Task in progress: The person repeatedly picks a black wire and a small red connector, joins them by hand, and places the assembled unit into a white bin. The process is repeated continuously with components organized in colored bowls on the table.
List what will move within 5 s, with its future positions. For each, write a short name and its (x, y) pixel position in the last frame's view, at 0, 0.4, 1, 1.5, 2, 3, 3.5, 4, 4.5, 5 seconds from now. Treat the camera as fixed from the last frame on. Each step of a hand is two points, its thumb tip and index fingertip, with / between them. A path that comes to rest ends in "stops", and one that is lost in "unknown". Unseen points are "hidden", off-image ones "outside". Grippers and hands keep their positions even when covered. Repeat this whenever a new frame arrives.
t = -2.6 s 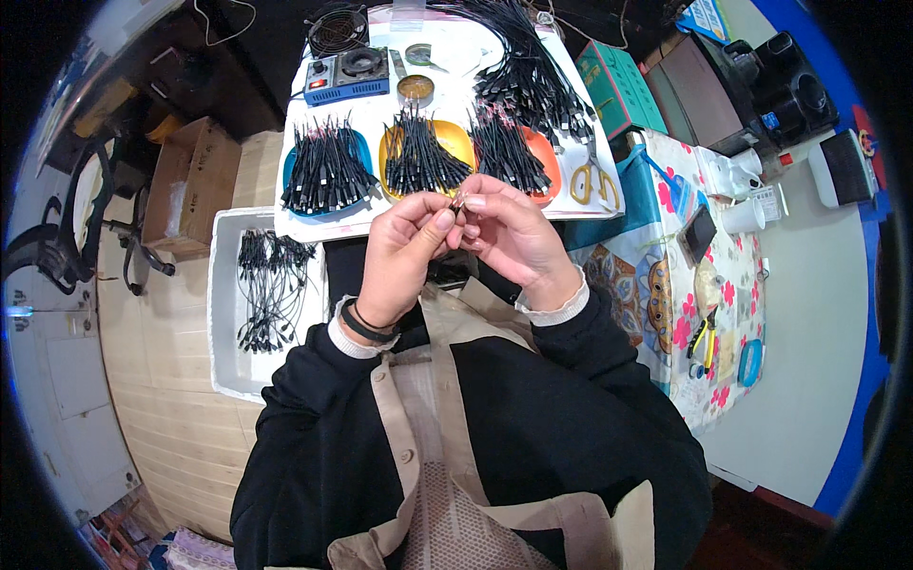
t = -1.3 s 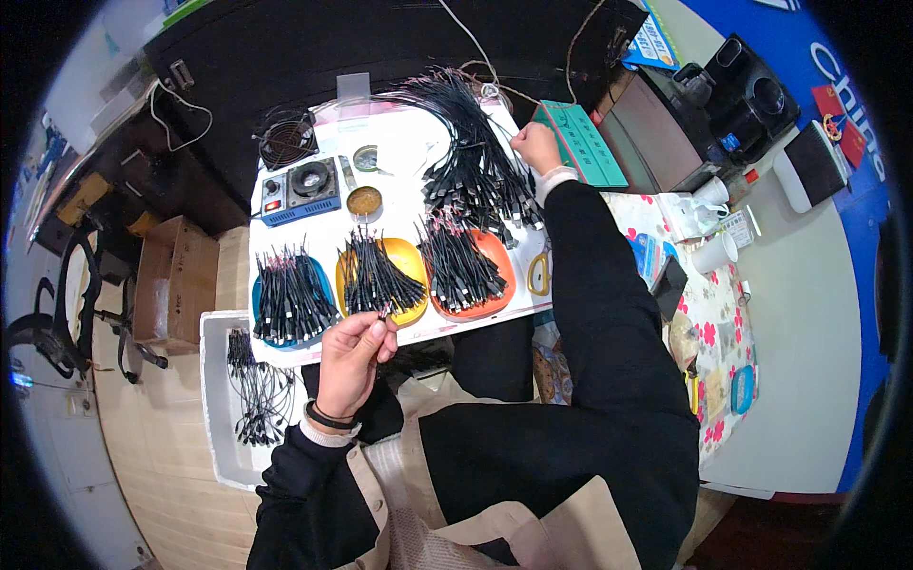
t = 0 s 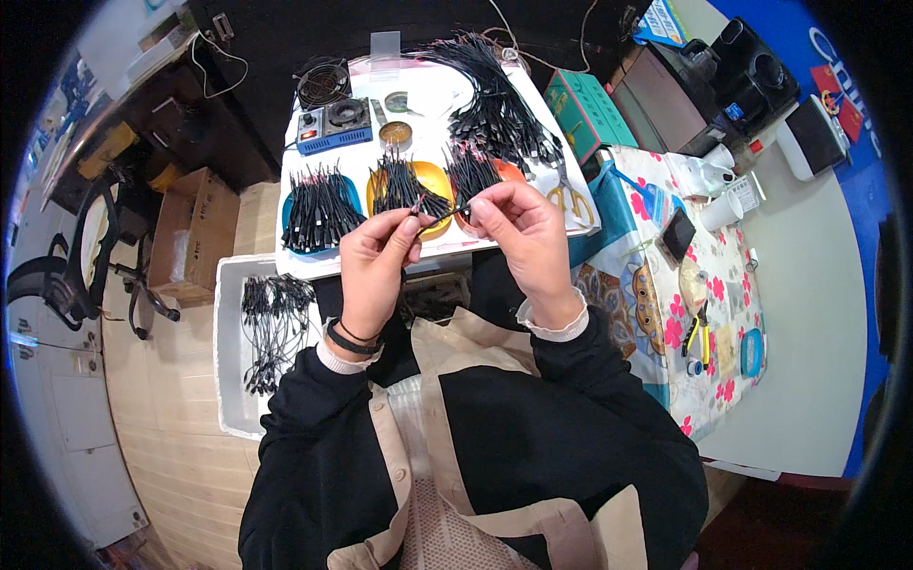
black cable bundle: (415, 217) (448, 230) (455, 247) (455, 253) (438, 256) (427, 294) (428, 279) (431, 301) (425, 295) (414, 304)
left hand: (414, 219)/(427, 215) (446, 231)/(455, 229) (449, 249)/(464, 253) (448, 259)/(463, 259) (431, 262)/(440, 265) (419, 298)/(425, 306) (421, 287)/(419, 279) (419, 307)/(423, 298) (408, 297)/(416, 289) (407, 305)/(417, 300)
right hand: (475, 204)/(474, 206) (461, 227)/(464, 222) (475, 229)/(466, 232) (461, 236)/(451, 238) (449, 225)/(453, 254) (447, 295)/(444, 281) (448, 282)/(448, 262) (448, 296)/(441, 294) (443, 284)/(445, 274) (428, 308)/(429, 287)

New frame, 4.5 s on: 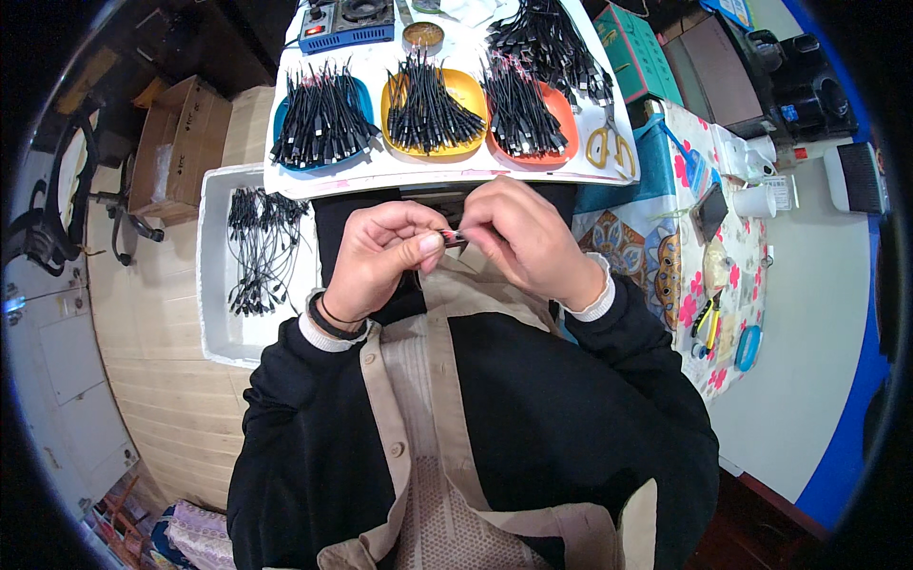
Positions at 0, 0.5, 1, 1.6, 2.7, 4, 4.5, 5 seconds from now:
black cable bundle: (451, 238) (439, 251) (449, 236) (454, 260) (427, 126) (359, 149) (344, 170) (343, 178)
left hand: (430, 238)/(440, 228) (430, 251)/(442, 245) (435, 241)/(442, 231) (438, 259)/(456, 256) (416, 116)/(419, 101) (396, 21)/(399, 13) (340, 8)/(340, 8) (337, 10)/(339, 10)
right hand: (474, 225)/(479, 215) (456, 258)/(462, 233) (469, 243)/(471, 224) (474, 278)/(473, 254) (470, 202)/(461, 180) (445, 226)/(435, 225) (439, 235)/(431, 233) (439, 239)/(432, 235)

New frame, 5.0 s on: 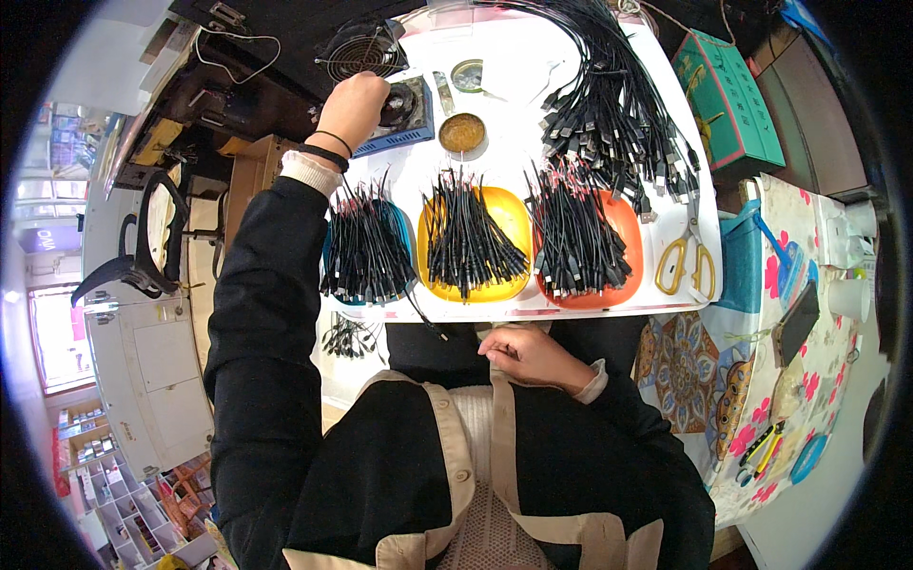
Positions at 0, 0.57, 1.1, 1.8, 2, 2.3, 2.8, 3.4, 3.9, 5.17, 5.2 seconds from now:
black cable bundle: (404, 285) (248, 357) (318, 309) hidden hidden hidden hidden hidden hidden hidden hidden
short black cable: hidden hidden hidden hidden hidden hidden (380, 283) (415, 342) (441, 359) (421, 313) (417, 312)
left hand: (371, 100)/(374, 97) (185, 326)/(183, 307) (284, 296)/(284, 291) (386, 224)/(371, 223) (384, 217)/(368, 221) (380, 212)/(369, 218) (350, 277)/(353, 272) (384, 298)/(405, 292) (432, 361)/(452, 362) (405, 307)/(420, 290) (403, 305)/(418, 286)
right hand: (491, 356)/(487, 350) (496, 352)/(496, 349) (494, 367)/(494, 364) (480, 370)/(483, 366) (485, 373)/(489, 370) (485, 376)/(490, 372) (411, 285)/(441, 287) (433, 382)/(452, 379) (448, 346)/(447, 329) (480, 217)/(496, 215) (473, 235)/(488, 232)

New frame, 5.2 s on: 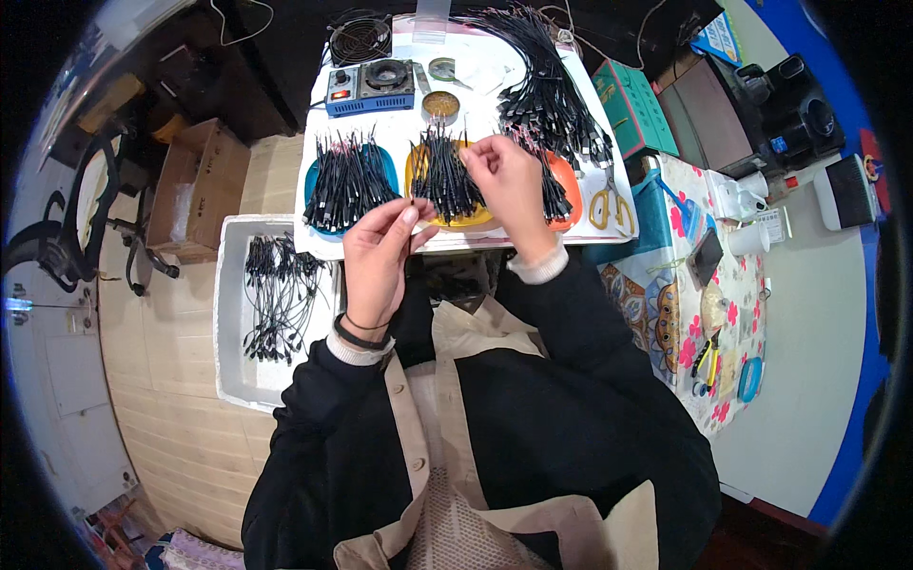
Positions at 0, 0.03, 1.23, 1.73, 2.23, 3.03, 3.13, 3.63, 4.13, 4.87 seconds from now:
short black cable: (422, 221) (421, 218) (480, 240) (480, 241) (469, 228) (462, 254) (464, 254) (484, 231) (486, 239) (487, 240)
short black cable: (464, 154) (461, 157) (483, 236) hidden hidden hidden hidden hidden hidden hidden
short black cable: hidden hidden hidden hidden (547, 167) (473, 239) (473, 242) (493, 228) hidden hidden
left hand: (410, 213)/(421, 202) (411, 208)/(422, 196) (472, 244)/(487, 242) (479, 249)/(490, 251) (469, 234)/(481, 230) (463, 218)/(478, 201) (467, 221)/(480, 205) (476, 237)/(480, 222) (481, 243)/(491, 235) (487, 247)/(495, 246)
right hand: (464, 156)/(473, 159) (462, 165)/(471, 167) (498, 226)/(491, 223) (533, 183)/(531, 187) (552, 159)/(556, 163) (476, 253)/(490, 253) (473, 257)/(489, 257) (514, 221)/(507, 210) (507, 233)/(504, 226) (498, 220)/(484, 224)

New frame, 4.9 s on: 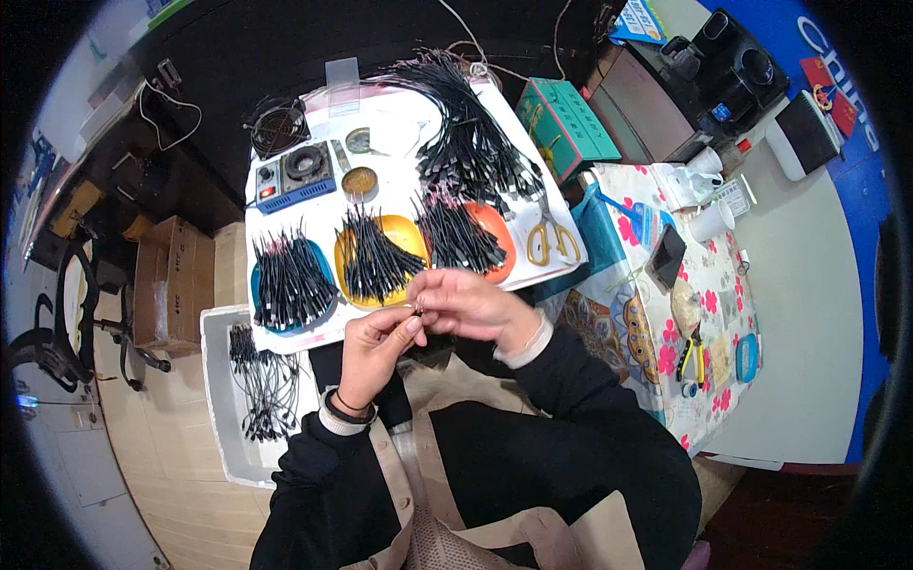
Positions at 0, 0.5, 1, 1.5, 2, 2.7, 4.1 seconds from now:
short black cable: (417, 313) (387, 309) (351, 304) (313, 321) (380, 376) (409, 341) (424, 370)
long black USB cable: hidden hidden (477, 137) (397, 405) (401, 365) (412, 341) hidden
left hand: (417, 321)/(427, 317) (377, 317)/(388, 313) (348, 299)/(360, 275) (312, 327)/(331, 314) (379, 360)/(398, 351) (407, 346)/(422, 331) (416, 373)/(431, 362)
right hand: (424, 292)/(412, 299) (500, 126)/(508, 128) (478, 124)/(485, 130) (405, 392)/(405, 383) (416, 334)/(409, 324) (424, 339)/(427, 332) (440, 334)/(414, 334)

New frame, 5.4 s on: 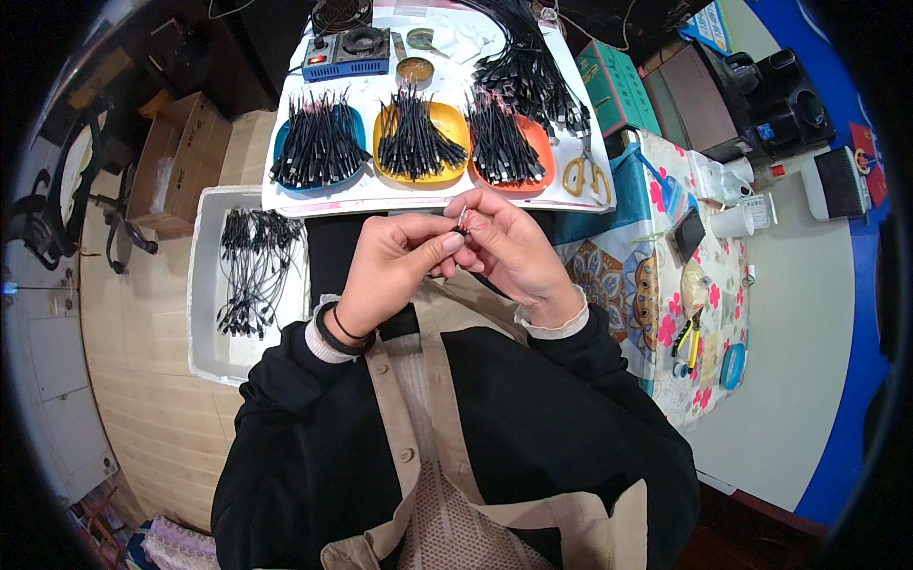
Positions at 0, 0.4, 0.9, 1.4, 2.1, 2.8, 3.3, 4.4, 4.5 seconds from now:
short black cable: (459, 231) (464, 241) (454, 237) (456, 246) (451, 256) (448, 250) (438, 269) (448, 291) (446, 287)
left hand: (458, 236)/(472, 238) (464, 245)/(475, 254) (456, 241)/(464, 249) (451, 244)/(459, 250) (446, 263)/(447, 266) (440, 260)/(441, 248) (429, 270)/(437, 264) (426, 286)/(441, 277) (426, 285)/(440, 276)
right hand: (471, 217)/(453, 216) (466, 217)/(449, 209) (458, 219)/(456, 195) (454, 226)/(466, 236) (467, 260)/(473, 246) (457, 252)/(464, 242) (449, 277)/(455, 261) (455, 285)/(452, 289) (456, 284)/(452, 283)

